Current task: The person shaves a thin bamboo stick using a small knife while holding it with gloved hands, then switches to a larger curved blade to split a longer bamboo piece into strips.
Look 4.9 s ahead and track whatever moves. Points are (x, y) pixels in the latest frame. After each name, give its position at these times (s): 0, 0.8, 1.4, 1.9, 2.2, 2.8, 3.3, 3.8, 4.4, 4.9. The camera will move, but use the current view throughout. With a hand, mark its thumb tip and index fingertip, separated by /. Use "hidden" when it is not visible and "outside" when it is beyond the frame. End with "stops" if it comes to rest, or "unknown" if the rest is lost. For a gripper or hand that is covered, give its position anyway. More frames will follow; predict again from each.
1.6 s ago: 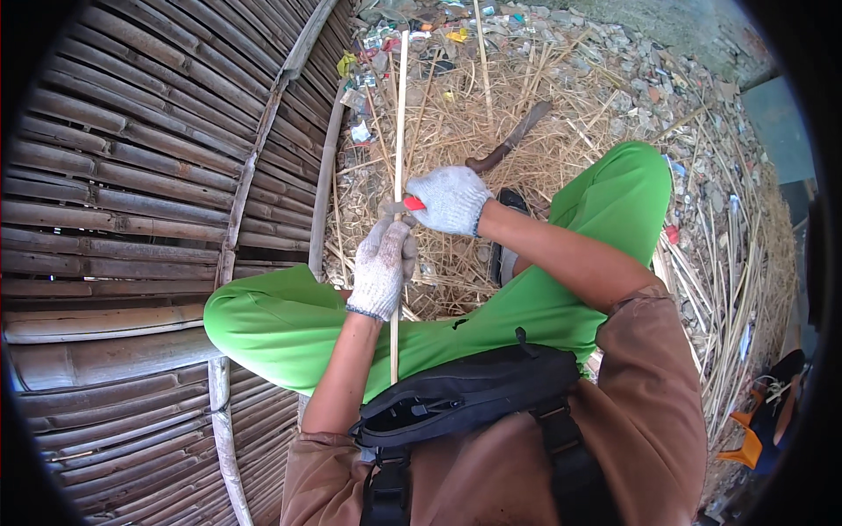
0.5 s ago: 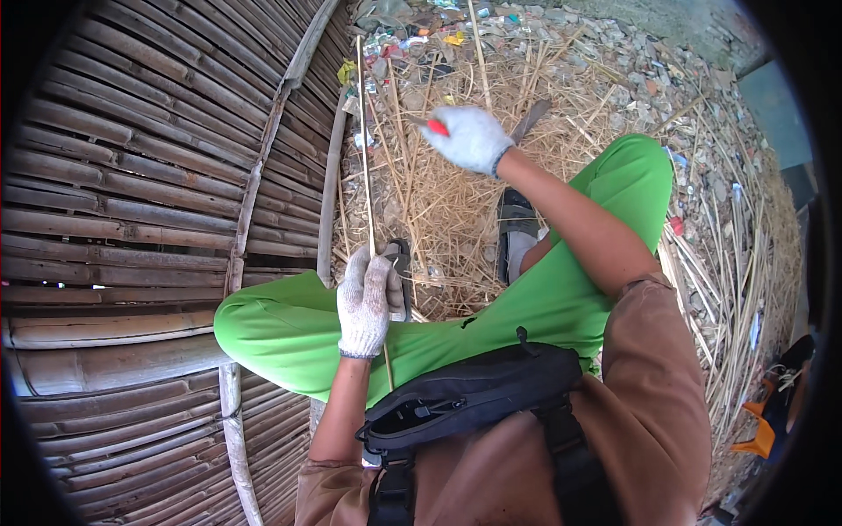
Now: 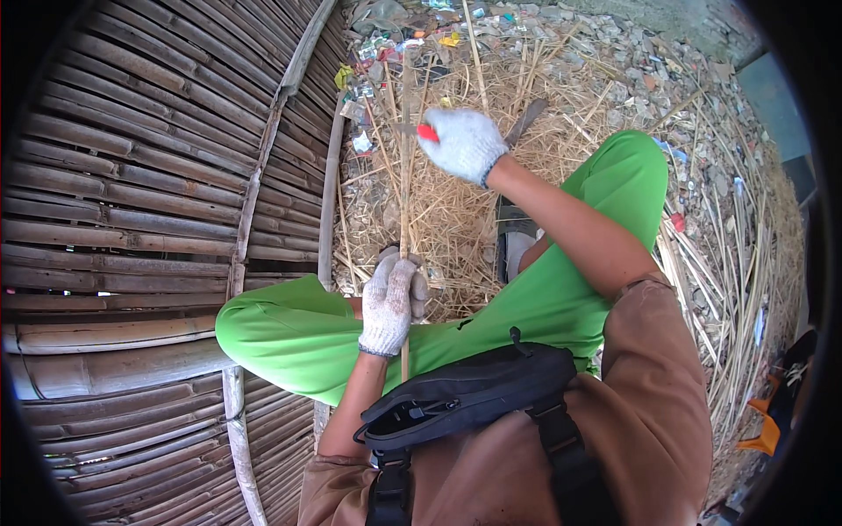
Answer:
small red-handled knife: (426, 133) (385, 244) (672, 177) (676, 286) (666, 279) (653, 295) (671, 285) (661, 300) (636, 294) hidden
thin shaved bamboo stick: (405, 217) (344, 129) hidden hidden hidden hidden hidden hidden hidden hidden
left hand: (407, 262)/(419, 264) outside (258, 124)/(261, 123) (249, 164)/(251, 162) (278, 174)/(281, 175) (276, 180)/(278, 182) (278, 176)/(280, 177) (273, 180)/(275, 179) (280, 173)/(284, 172) (376, 108)/(382, 86)
right hand: (425, 135)/(439, 131) (365, 246)/(377, 231) (687, 126)/(673, 130) (668, 285)/(672, 289) (664, 273)/(668, 282) (643, 291)/(645, 301) (662, 285)/(671, 289) (651, 297)/(655, 301) (628, 297)/(633, 293) unknown

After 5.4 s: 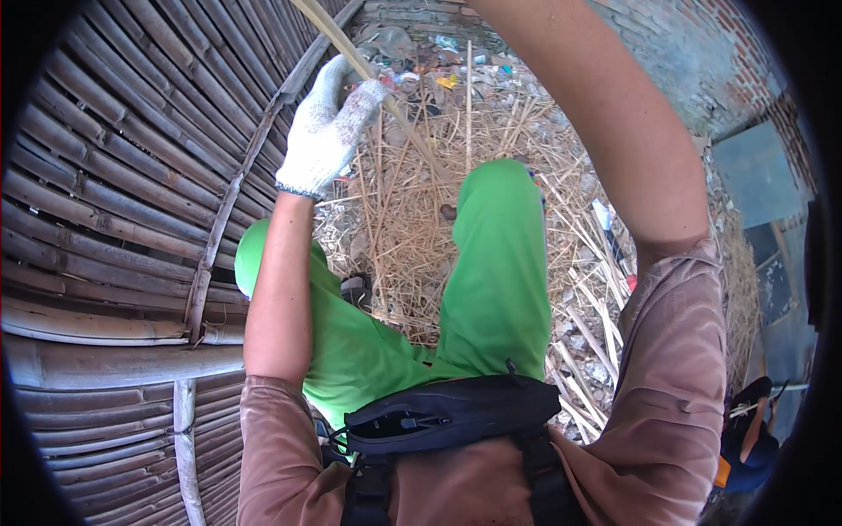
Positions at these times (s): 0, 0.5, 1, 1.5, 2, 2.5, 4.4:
small red-handled knife: hidden hidden hidden (547, 200) (636, 353) (575, 390) (541, 161)
long pale bamboo strip: (372, 79) (384, 59) (348, 66) (492, 143) hidden hidden hidden
left hand: (374, 87)/(359, 58) (381, 84)/(365, 59) (342, 53)/(342, 47) (449, 98)/(455, 87) (461, 131)/(468, 126) (416, 122)/(429, 121) (265, 145)/(268, 128)

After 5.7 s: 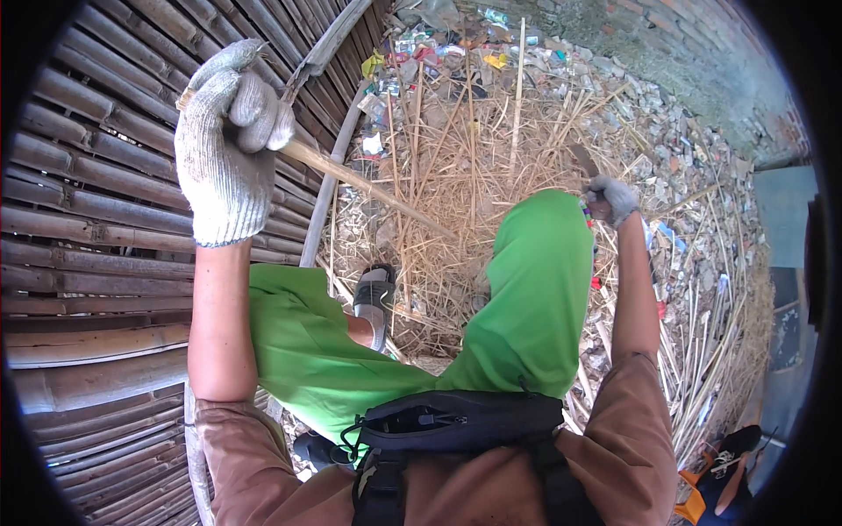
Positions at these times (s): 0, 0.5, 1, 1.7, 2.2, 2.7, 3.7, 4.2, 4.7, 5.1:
machete with curved wooden handle: (591, 172) (595, 83) (410, 205) (387, 230) (385, 231) (392, 235) (424, 242) (426, 246) (451, 249) (426, 260)
long tan bamboo slat: (329, 167) (296, 194) (320, 219) (338, 227) (344, 234) (353, 234) (373, 239) (365, 233) (343, 219) (351, 252)
left hand: (211, 79)/(247, 46) (207, 115)/(247, 70) (199, 136)/(235, 117) (198, 144)/(225, 153) (191, 172)/(224, 148) (187, 169)/(223, 142) (195, 170)/(248, 138) (191, 161)/(233, 138) (147, 151)/(167, 138) (175, 156)/(196, 151)
right hand: (586, 179)/(584, 179) (579, 135)/(585, 103) (432, 272)/(432, 250) (394, 277)/(408, 273) (401, 277)/(414, 273) (409, 284)/(418, 278) (426, 289)/(436, 289) (430, 287)/(439, 282) (449, 293)/(456, 299) (431, 305)/(440, 303)

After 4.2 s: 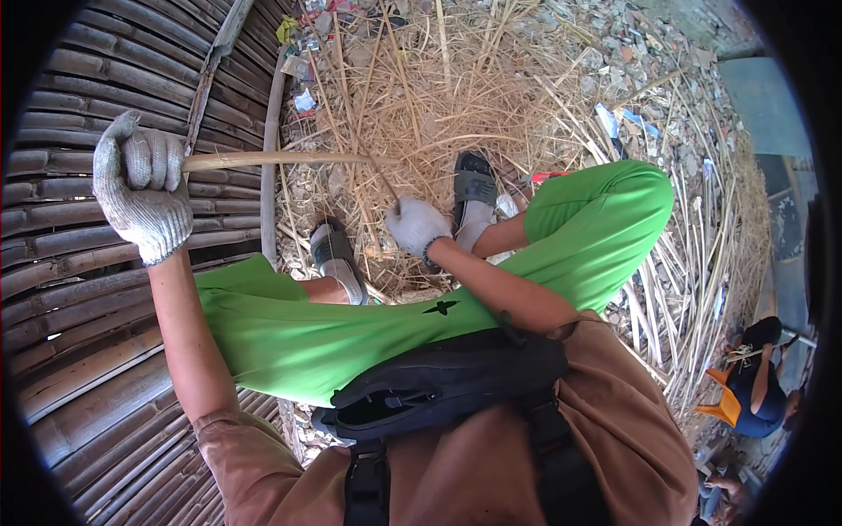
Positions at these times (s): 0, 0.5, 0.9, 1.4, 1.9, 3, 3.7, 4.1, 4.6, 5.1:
machete with curved wooden handle: (380, 175) (409, 172) (385, 190) (393, 191) (386, 144) (321, 124) (405, 124) (348, 107) (329, 126) (297, 110)
long tan bamboo slat: (276, 156) (260, 155) (272, 182) (268, 185) (269, 135) (294, 102) (281, 69) (293, 63) (286, 85) (294, 85)
left hand: (105, 145)/(133, 111) (74, 157)/(86, 138) (94, 149)/(110, 138) (93, 168)/(103, 202) (93, 126)/(98, 135) (136, 71)/(140, 94) (156, 13)/outside outside (135, 45)/(182, 3) (136, 51)/(175, 20)
right hand: (392, 214)/(402, 208) (416, 217)/(426, 222) (399, 233)/(410, 230) (407, 232)/(418, 228) (392, 183)/(405, 183) (370, 184)/(379, 172) (409, 172)/(418, 170) (356, 157)/(367, 143) (350, 168)/(359, 167) (351, 171)/(360, 167)

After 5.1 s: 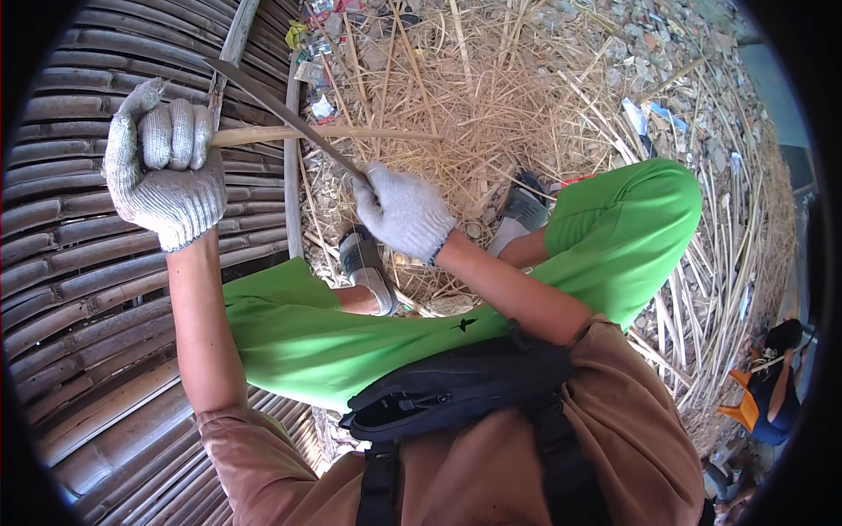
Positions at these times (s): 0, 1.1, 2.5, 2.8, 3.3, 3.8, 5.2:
machete with curved wooden handle: (309, 133) (370, 151) (329, 151) (432, 151) (438, 152) (441, 161) (422, 172)
left hand: (117, 123)/(149, 83) (126, 133)/(137, 141) (116, 154)/(131, 130) (120, 154)/(136, 129) (118, 142)/(133, 118) (122, 141)/(138, 117) (125, 115)/(142, 90)
right hand: (371, 194)/(381, 187) (408, 200)/(417, 199) (384, 202)/(392, 195) (433, 196)/(442, 200) (435, 200)/(445, 205) (440, 213)/(445, 215) (427, 205)/(435, 211)

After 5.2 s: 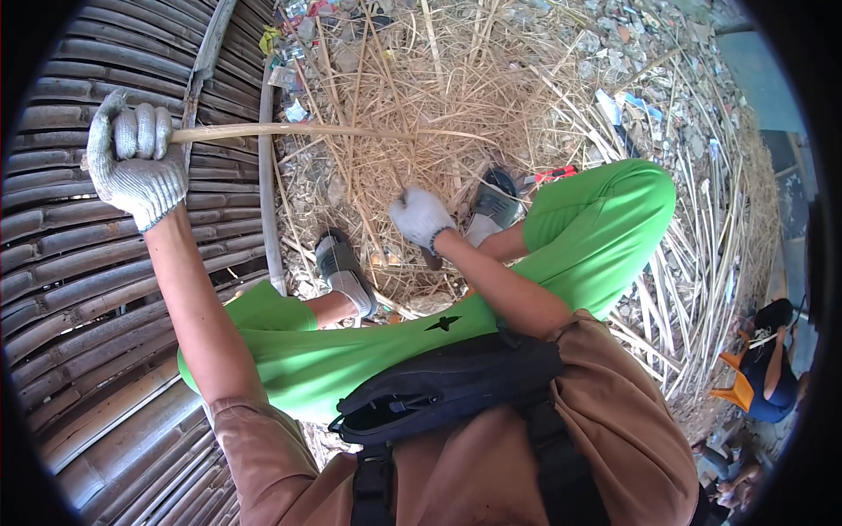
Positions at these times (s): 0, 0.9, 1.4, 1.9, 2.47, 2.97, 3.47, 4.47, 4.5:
machete with curved wooden handle: (393, 171) (415, 145) (261, 122) (265, 138) (241, 142) (247, 148) (312, 131) (331, 154) (308, 151)
long tan bamboo slat: (276, 129) (251, 126) (279, 114) (271, 130) (269, 135) (273, 135) (274, 127) (265, 121) (269, 121)
left hand: (101, 123)/(117, 99) (75, 149)/(108, 105) (80, 102)/(123, 103) (77, 131)/(115, 141) (81, 135)/(117, 152) (85, 136)/(115, 151) (84, 130)/(113, 146) (116, 74)/(125, 90) (116, 78)/(124, 106)
right hand: (399, 204)/(408, 209) (420, 199)/(427, 209) (314, 183)/(330, 185) (316, 189)/(332, 185) (313, 195)/(331, 196) (330, 198)/(346, 198) (354, 186)/(364, 187) (345, 179)/(359, 182) (320, 181)/(335, 182)

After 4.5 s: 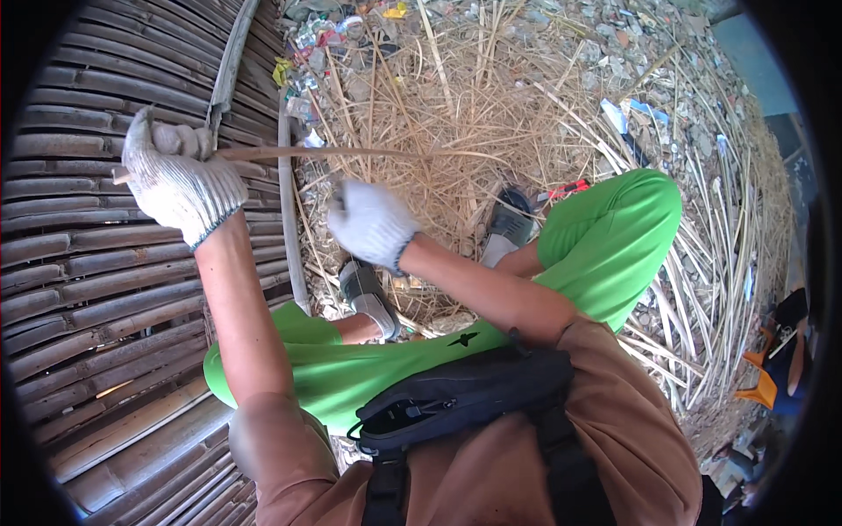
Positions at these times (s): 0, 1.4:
machete with curved wooden handle: (333, 178) (420, 169)
left hand: (147, 107)/(156, 134) (135, 163)/(149, 177)
right hand: (345, 206)/(359, 206) (417, 211)/(425, 217)

